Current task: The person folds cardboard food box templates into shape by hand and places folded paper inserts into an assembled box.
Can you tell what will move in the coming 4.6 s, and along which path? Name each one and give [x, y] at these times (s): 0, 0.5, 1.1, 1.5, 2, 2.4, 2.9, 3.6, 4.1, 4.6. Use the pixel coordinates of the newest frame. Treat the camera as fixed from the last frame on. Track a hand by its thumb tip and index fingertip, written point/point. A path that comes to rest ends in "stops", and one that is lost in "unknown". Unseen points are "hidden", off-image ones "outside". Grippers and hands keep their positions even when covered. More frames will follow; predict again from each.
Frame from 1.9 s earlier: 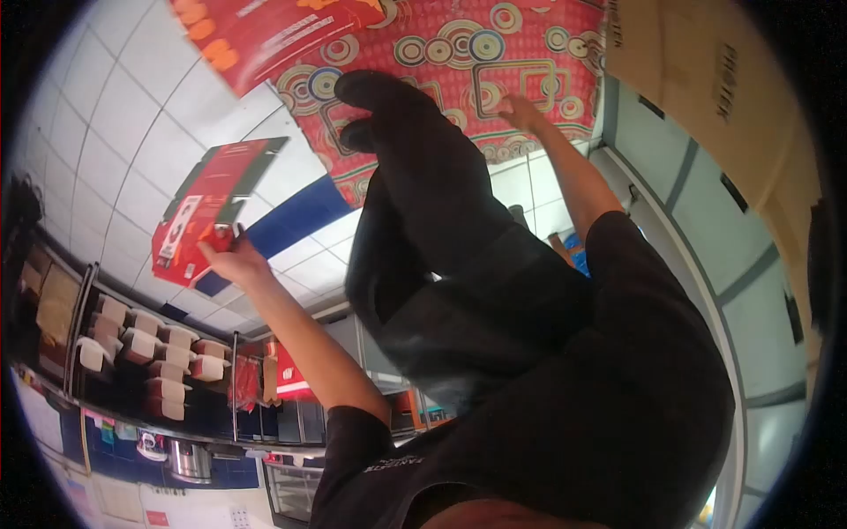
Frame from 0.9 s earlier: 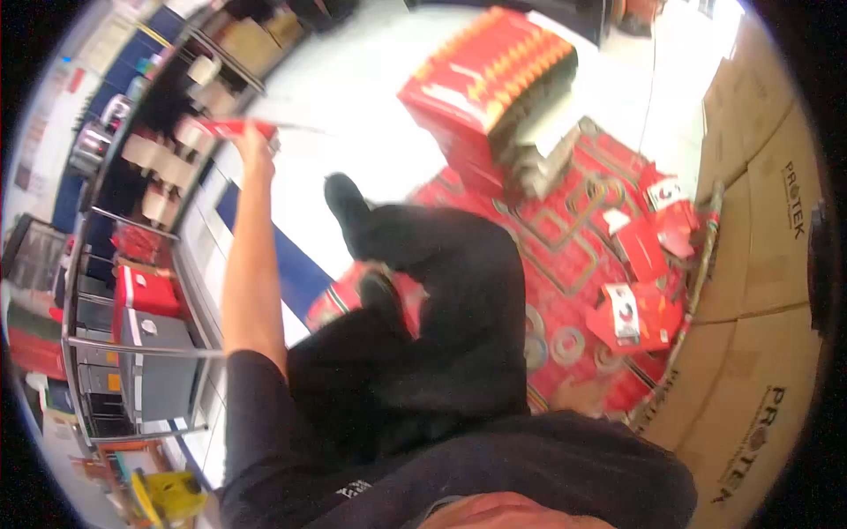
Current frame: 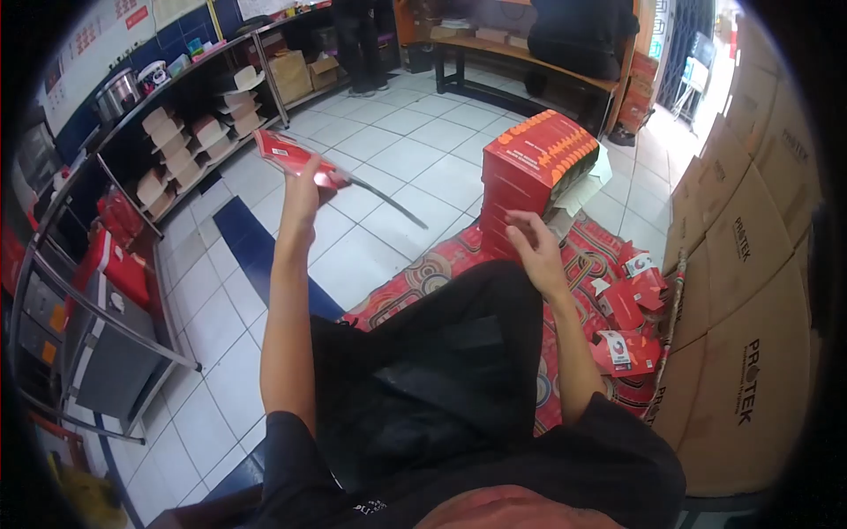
stack of flat red-and-white cardboard box templates: [324, 175] [395, 196] [423, 267] [425, 278] [415, 261] [397, 198] [381, 209] [403, 237] [424, 263] [423, 267]
left hand: [316, 151]/[327, 160] [364, 183]/[378, 187] [397, 291]/[376, 276] [397, 299]/[379, 294] [391, 295]/[379, 287] [353, 237]/[338, 231] [350, 212]/[326, 201] [365, 241]/[363, 240] [394, 292]/[382, 274] [392, 304]/[391, 295]
right hand: [505, 231]/[507, 217] [435, 222]/[440, 214] [457, 266]/[474, 255] [461, 279]/[475, 268] [440, 241]/[446, 244] [376, 155]/[386, 154] [368, 183]/[380, 180] [434, 210]/[437, 208] [455, 278]/[466, 261] [459, 287]/[462, 284]

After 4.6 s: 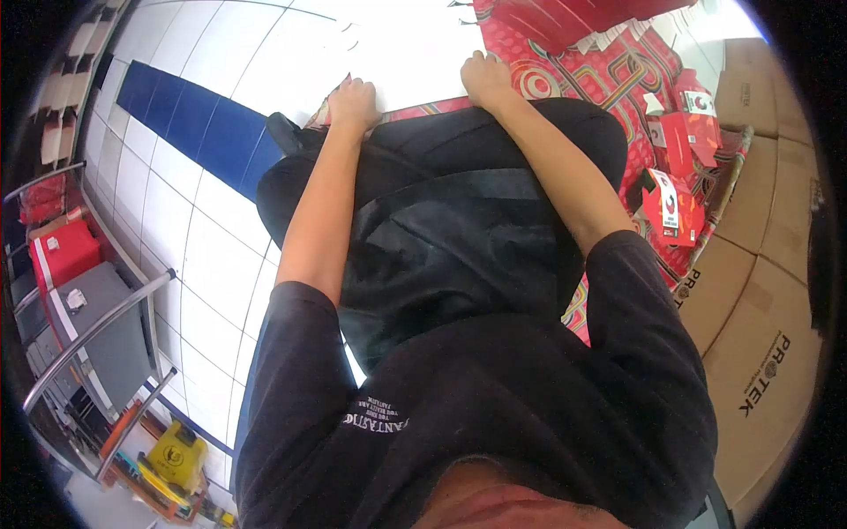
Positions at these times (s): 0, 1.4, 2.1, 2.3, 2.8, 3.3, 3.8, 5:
stack of flat red-and-white cardboard box templates: [410, 50] [411, 40] [417, 29] [417, 31] [413, 42] [413, 40] [416, 34] [410, 64]
left hand: [369, 112]/[365, 98] [368, 97]/[359, 76] [376, 101]/[368, 78] [376, 101]/[370, 79] [369, 116]/[363, 90] [368, 113]/[367, 92] [386, 90]/[386, 70] [394, 124]/[397, 102]
right hand: [471, 75]/[474, 69] [466, 81]/[472, 60] [485, 80]/[483, 53] [485, 82]/[484, 59] [487, 98]/[487, 77] [435, 93]/[427, 72] [434, 86]/[433, 81] [450, 112]/[438, 92]

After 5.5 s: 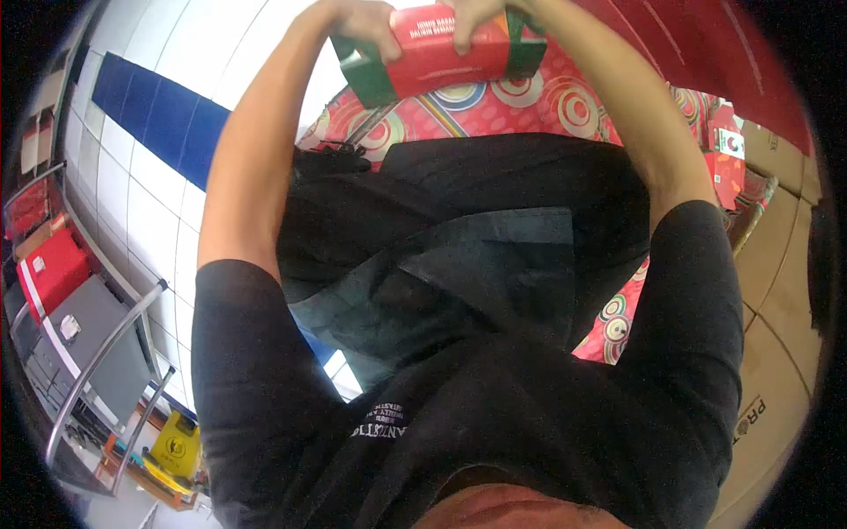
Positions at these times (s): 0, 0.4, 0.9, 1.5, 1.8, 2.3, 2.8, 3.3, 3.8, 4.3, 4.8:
stack of flat red-and-white cardboard box templates: [439, 50] [437, 57] [446, 64] [443, 83] [441, 81] [442, 98] [437, 114] [442, 79] [440, 58] stops
left hand: [387, 65]/[396, 60] [384, 42]/[386, 16] [422, 99]/[425, 71] [431, 160]/[451, 124] [436, 155]/[451, 120] [438, 158]/[452, 123] [440, 161]/[451, 130] [422, 142]/[441, 99] [393, 105]/[361, 96] [394, 104]/[351, 90] [389, 105]/[350, 90]
right hand: [463, 52]/[457, 38] [452, 36]/[453, 19] [478, 108]/[470, 80] [436, 32]/outside [423, 31]/outside [430, 35]/[417, 22] [441, 85]/[432, 75] [434, 18]/[424, 2] [504, 73]/[523, 64] [492, 78]/[503, 67] [494, 75]/[506, 69]

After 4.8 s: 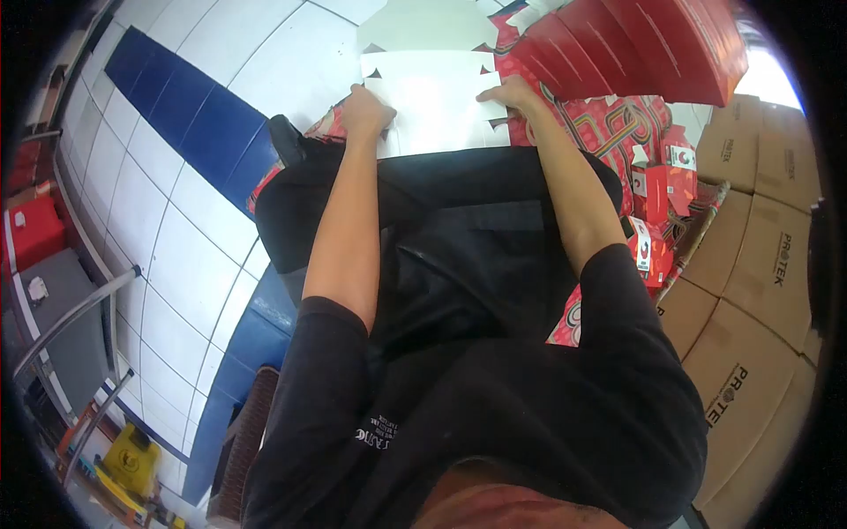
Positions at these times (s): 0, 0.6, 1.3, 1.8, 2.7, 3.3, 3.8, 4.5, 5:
stack of flat red-and-white cardboard box templates: [433, 79] [451, 89] [473, 92] [465, 80] [461, 78] [516, 92] [524, 95] [456, 57] [456, 53]
left hand: [389, 112]/[357, 96] [389, 108]/[368, 102] [375, 93]/[347, 91] [372, 76]/[347, 84] [374, 123]/[362, 118] [395, 115]/[385, 110] [381, 117]/[359, 116] [373, 61]/[353, 73] [376, 64]/[352, 66]
right hand: [476, 97]/[485, 94] [480, 82]/[480, 81] [463, 86]/[479, 76] [470, 98]/[475, 95] [470, 105]/[480, 104] [460, 101]/[457, 102] [486, 92]/[488, 90] [457, 47]/[469, 49] [454, 41]/[455, 44]

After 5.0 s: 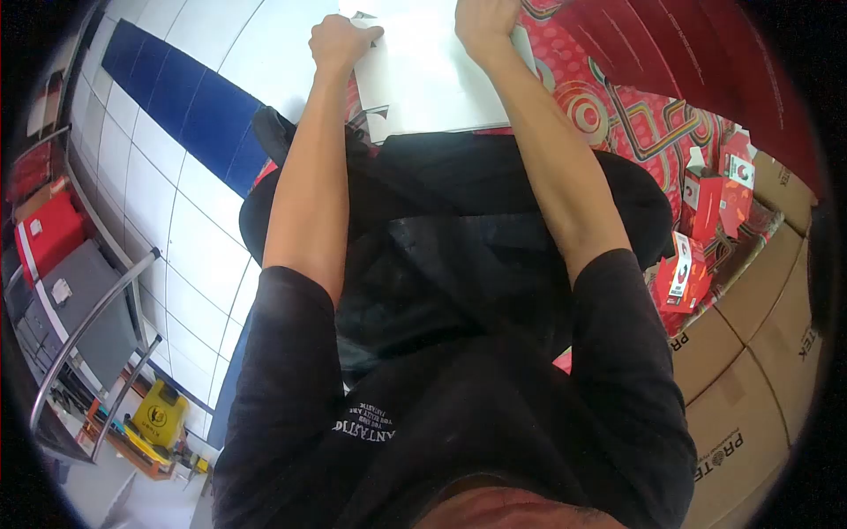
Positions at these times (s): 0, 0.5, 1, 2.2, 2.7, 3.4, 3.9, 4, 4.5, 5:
stack of flat red-and-white cardboard box templates: [434, 56] [453, 63] [485, 159] [462, 121] [606, 170] stops
red, green and white cardboard food box: hidden hidden [450, 33] [455, 32] [446, 25] [441, 23] outside outside [423, 34] [420, 63]
left hand: [380, 33]/[352, 36] [392, 22]/[380, 19] [388, 91]/[373, 82] [387, 73]/[370, 71] [383, 68]/[394, 56] [408, 79]/[423, 63] [380, 19]/outside [404, 35]/[414, 14] [437, 66]/[436, 55] [442, 79]/[456, 74]
right hand: [477, 2]/[479, 6] [481, 6]/[485, 9] [419, 147]/[438, 110] [415, 136]/[434, 99] [439, 104]/[454, 93] [467, 69]/[468, 80] [527, 35]/[516, 14] [531, 26]/[522, 8] [496, 70]/[499, 48] [483, 84]/[491, 67]

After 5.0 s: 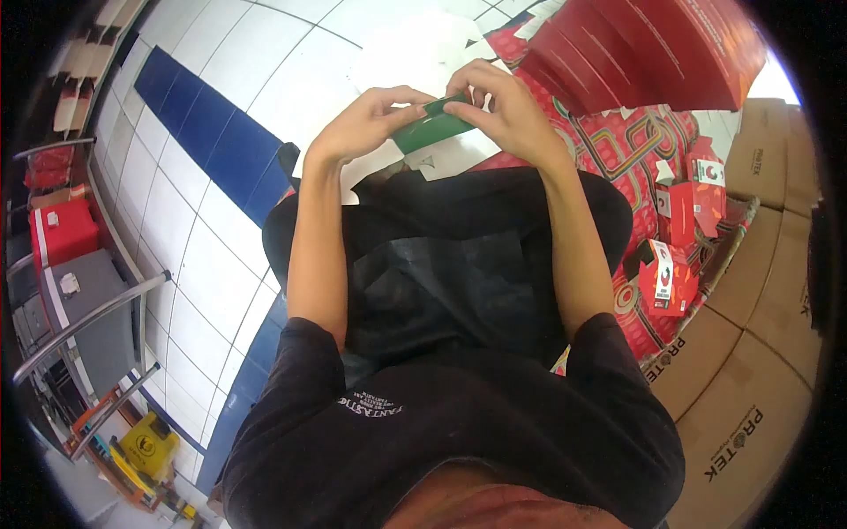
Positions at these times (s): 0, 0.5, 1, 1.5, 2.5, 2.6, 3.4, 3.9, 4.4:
red, green and white cardboard food box: [410, 99] [399, 76] [362, 80] [372, 81] [375, 68] [358, 66] [349, 78] [373, 75] [420, 76]
left hand: [426, 110]/[436, 109] [397, 59]/[385, 47] [447, 89]/[438, 67] [426, 63]/[402, 38] [426, 79]/[395, 33] [388, 52]/[369, 38] [399, 56]/[389, 41] [435, 68]/[411, 37] [430, 107]/[434, 84]
right hand: [452, 110]/[457, 97] [433, 93]/[452, 56] [455, 82]/[456, 70] [438, 93]/[439, 72] [448, 99]/[428, 45] [442, 91]/[443, 44] [452, 89]/[435, 66] [451, 82]/[446, 55] [469, 69]/[448, 46]

